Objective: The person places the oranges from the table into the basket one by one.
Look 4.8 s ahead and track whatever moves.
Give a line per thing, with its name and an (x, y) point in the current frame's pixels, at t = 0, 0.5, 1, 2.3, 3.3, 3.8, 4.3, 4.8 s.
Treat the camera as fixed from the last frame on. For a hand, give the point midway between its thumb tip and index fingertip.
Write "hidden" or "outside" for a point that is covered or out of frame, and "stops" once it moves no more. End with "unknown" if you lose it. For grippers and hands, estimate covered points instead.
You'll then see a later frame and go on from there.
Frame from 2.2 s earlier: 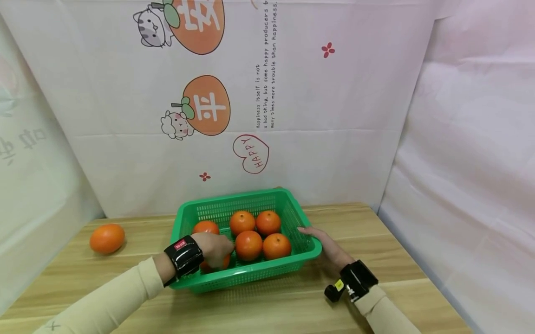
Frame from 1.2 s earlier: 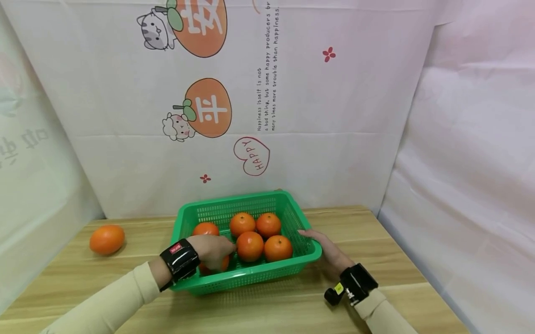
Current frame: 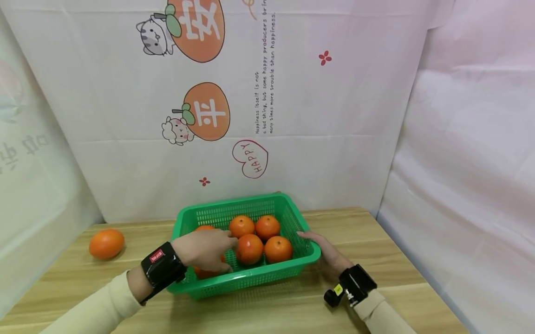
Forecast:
left hand: (238, 263) (236, 244) (225, 232) (191, 223) (160, 237) (150, 249) (148, 252) (144, 253)

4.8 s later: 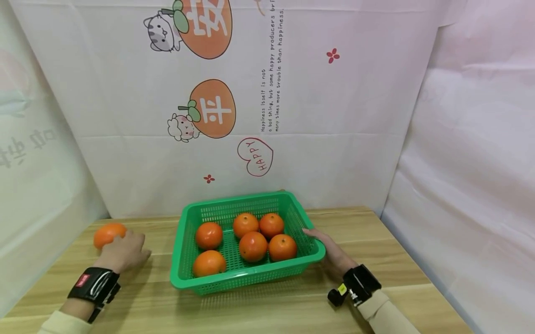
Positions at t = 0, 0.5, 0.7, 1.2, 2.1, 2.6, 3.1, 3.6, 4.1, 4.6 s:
orange: (110, 238) (110, 238) hidden hidden (113, 238) (112, 237) (115, 237) (114, 238) (121, 238) (142, 238)
left hand: (149, 249) (145, 239) (143, 233) (134, 234) (127, 236) (127, 236) (128, 236) (128, 237) (138, 238) (159, 239)

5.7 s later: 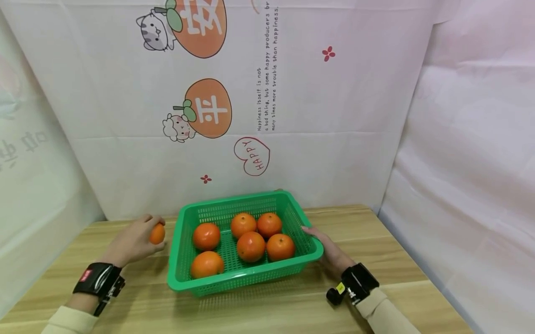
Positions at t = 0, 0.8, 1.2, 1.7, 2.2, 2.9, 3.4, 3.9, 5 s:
orange: (152, 234) (160, 234) (157, 232) (164, 228) (185, 230) (206, 234) (211, 234) (221, 244) (228, 242)
left hand: (170, 235) (180, 234) (176, 231) (183, 227) (205, 229) (226, 234) (231, 237) (239, 250) (246, 249)

